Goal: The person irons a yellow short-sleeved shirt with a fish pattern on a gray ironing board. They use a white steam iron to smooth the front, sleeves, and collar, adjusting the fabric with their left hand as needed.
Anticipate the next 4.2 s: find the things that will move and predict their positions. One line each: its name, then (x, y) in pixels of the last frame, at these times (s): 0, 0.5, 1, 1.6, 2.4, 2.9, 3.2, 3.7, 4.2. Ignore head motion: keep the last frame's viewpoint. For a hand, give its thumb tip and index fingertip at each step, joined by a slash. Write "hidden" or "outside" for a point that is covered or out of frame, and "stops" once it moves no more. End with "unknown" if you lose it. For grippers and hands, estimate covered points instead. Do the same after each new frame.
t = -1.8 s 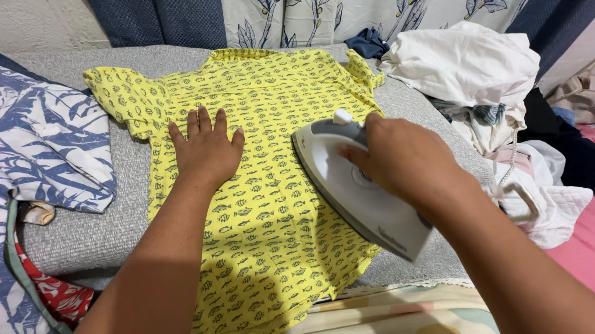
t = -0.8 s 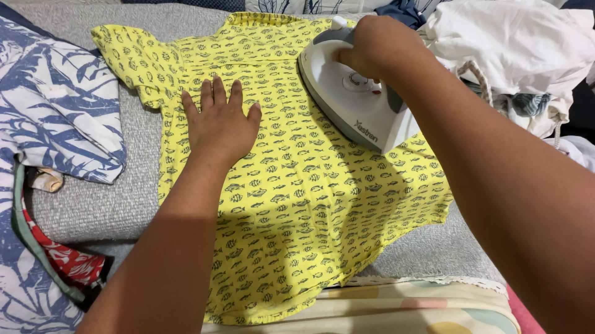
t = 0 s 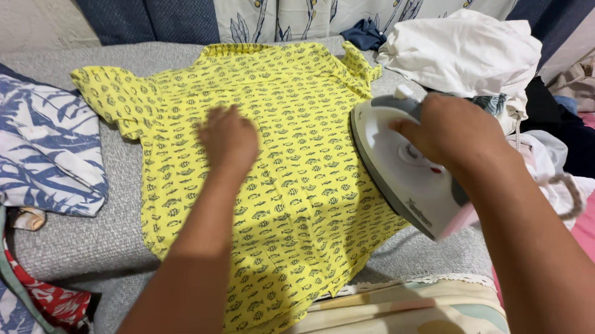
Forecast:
white and gray steam iron: (412, 162) (382, 113) (361, 98) (376, 146) (320, 96) (340, 135) (358, 172) (330, 124) (315, 98)
left hand: (244, 118)/(232, 107) (309, 117)/(285, 96) (289, 108)/(264, 88) (236, 119)/(208, 99) (224, 123)/(197, 102) stops
right hand: (391, 126)/(428, 130) (366, 88)/(395, 83) (342, 73)/(365, 69) (355, 118)/(384, 118) (299, 72)/(327, 62) (316, 112)/(340, 112) (334, 141)/(371, 135) (310, 102)/(333, 97) (295, 73)/(320, 66)

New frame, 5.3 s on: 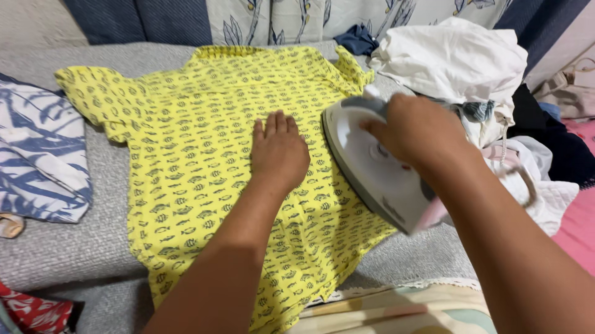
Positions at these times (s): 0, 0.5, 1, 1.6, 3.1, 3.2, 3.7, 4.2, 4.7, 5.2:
white and gray steam iron: (381, 161) (360, 109) (368, 128) (332, 115) (219, 156) (217, 149) (246, 155) (357, 179) (329, 123) (338, 141)
left hand: (301, 136)/(287, 113) (300, 141)/(278, 118) (276, 134)/(245, 114) (193, 133)/(172, 114) (112, 109)/(129, 101) (111, 104)/(124, 95) (119, 109)/(131, 103) (159, 120)/(152, 107) (256, 127)/(241, 106) (255, 129)/(231, 108)
right hand: (366, 128)/(394, 135) (340, 84)/(366, 82) (349, 105)/(374, 101) (307, 100)/(329, 82) (178, 137)/(209, 124) (180, 129)/(207, 118) (212, 131)/(239, 122) (330, 147)/(366, 152) (308, 102)/(334, 94) (322, 131)/(337, 114)

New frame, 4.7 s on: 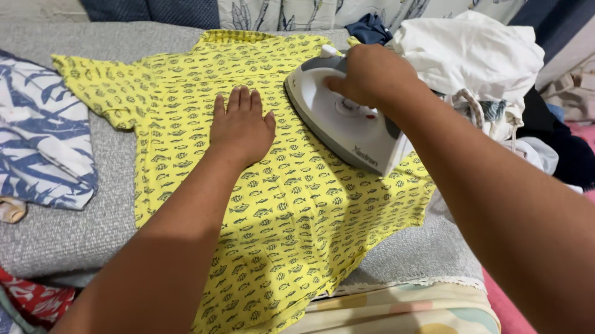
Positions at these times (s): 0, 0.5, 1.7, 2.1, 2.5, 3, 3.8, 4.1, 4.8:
white and gray steam iron: (348, 111) (359, 131) (344, 112) (358, 115) (377, 164) (351, 118) (358, 140) (364, 154) (349, 101)
left hand: (269, 114)/(252, 91) (268, 116)/(242, 93) (265, 122)/(233, 99) (264, 123)/(228, 99) (260, 122)/(225, 98) (261, 122)/(225, 98) (258, 122)/(222, 98) (258, 123)/(222, 99) (260, 126)/(224, 101)
right hand: (327, 88)/(354, 80) (342, 120)/(358, 102) (336, 97)/(348, 79) (349, 97)/(356, 88) (367, 139)/(383, 123) (345, 100)/(355, 87) (349, 120)/(361, 106) (354, 132)/(371, 118) (336, 83)/(349, 75)

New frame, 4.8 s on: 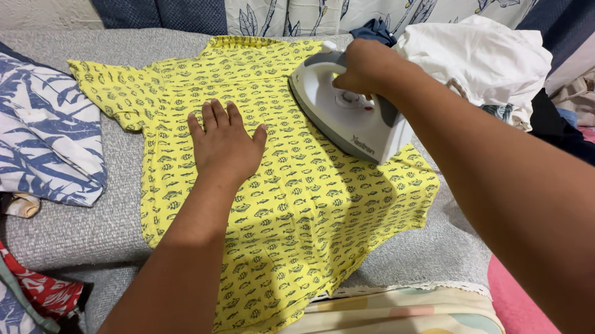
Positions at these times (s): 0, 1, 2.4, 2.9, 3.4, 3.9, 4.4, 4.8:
white and gray steam iron: (350, 105) (351, 116) (342, 133) (354, 152) (353, 151) (338, 122) (363, 169) (348, 136)
right hand: (337, 87)/(351, 79) (344, 99)/(353, 88) (333, 113)/(345, 98) (341, 133)/(351, 122) (344, 131)/(356, 121) (330, 104)/(342, 93) (355, 147)/(366, 135) (342, 118)/(349, 107)

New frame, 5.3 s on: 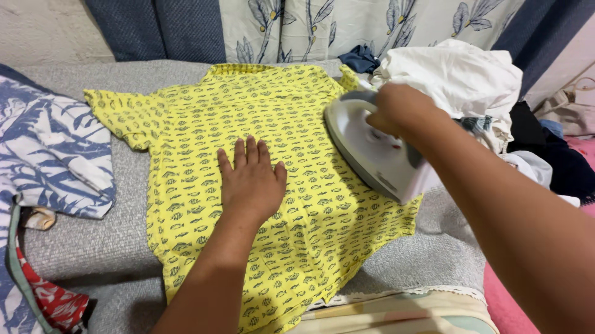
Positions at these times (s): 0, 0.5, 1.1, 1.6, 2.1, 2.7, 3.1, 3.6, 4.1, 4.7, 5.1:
white and gray steam iron: (379, 145) (384, 135) (369, 145) (370, 185) (336, 124) (361, 188) (336, 145) (332, 144) (338, 162) (324, 130) (344, 171)
left hand: (279, 165)/(258, 141) (279, 166)/(258, 144) (276, 166)/(255, 144) (275, 172)/(255, 148) (267, 178)/(251, 148) (228, 177)/(201, 152) (228, 175)/(201, 151) (228, 176)/(200, 152) (229, 177)/(201, 151) (229, 175)/(200, 151) (223, 175)/(192, 152)
right hand: (373, 123)/(381, 115) (377, 117)/(387, 110) (357, 128)/(369, 118) (360, 162)/(377, 151) (328, 109)/(338, 91) (347, 171)/(362, 153) (328, 128)/(341, 116) (319, 129)/(334, 114) (329, 144)/(344, 132) (315, 115)/(325, 101) (331, 154)/(346, 141)

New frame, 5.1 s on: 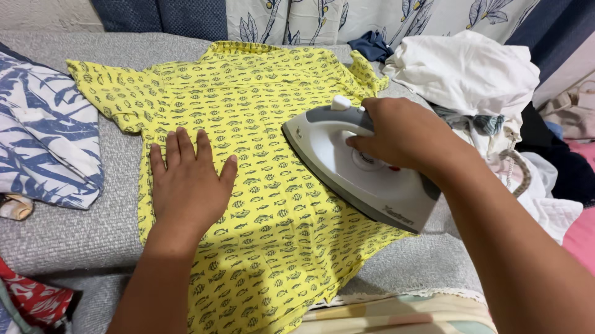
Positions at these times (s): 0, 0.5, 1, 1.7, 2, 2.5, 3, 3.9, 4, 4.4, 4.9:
white and gray steam iron: (363, 164) (342, 143) (284, 103) (355, 178) (413, 159) (449, 152) (443, 115) (458, 109) stops
yellow fish-print shirt: (268, 171) (268, 171) (268, 171) (268, 171) (268, 171) (268, 171) (268, 171) (279, 176) (280, 178) (282, 158) (276, 180)
left hand: (231, 160)/(198, 132) (209, 157)/(188, 135) (201, 157)/(189, 139) (192, 155)/(185, 136) (210, 159)/(193, 139) (201, 158)/(181, 135) (172, 142)/(148, 119) (162, 141)/(146, 120) (161, 140)/(150, 121) (134, 143)/(131, 124) (192, 157)/(177, 134)
right hand: (351, 145)/(367, 132) (334, 130)/(341, 115) (293, 89)/(298, 69) (362, 156)/(358, 128) (420, 143)/(426, 126) (455, 133)/(473, 122) (450, 101)/(470, 83) (385, 146)/(396, 125) (388, 145)/(393, 120) (432, 113)/(418, 121) (389, 140)/(393, 135)

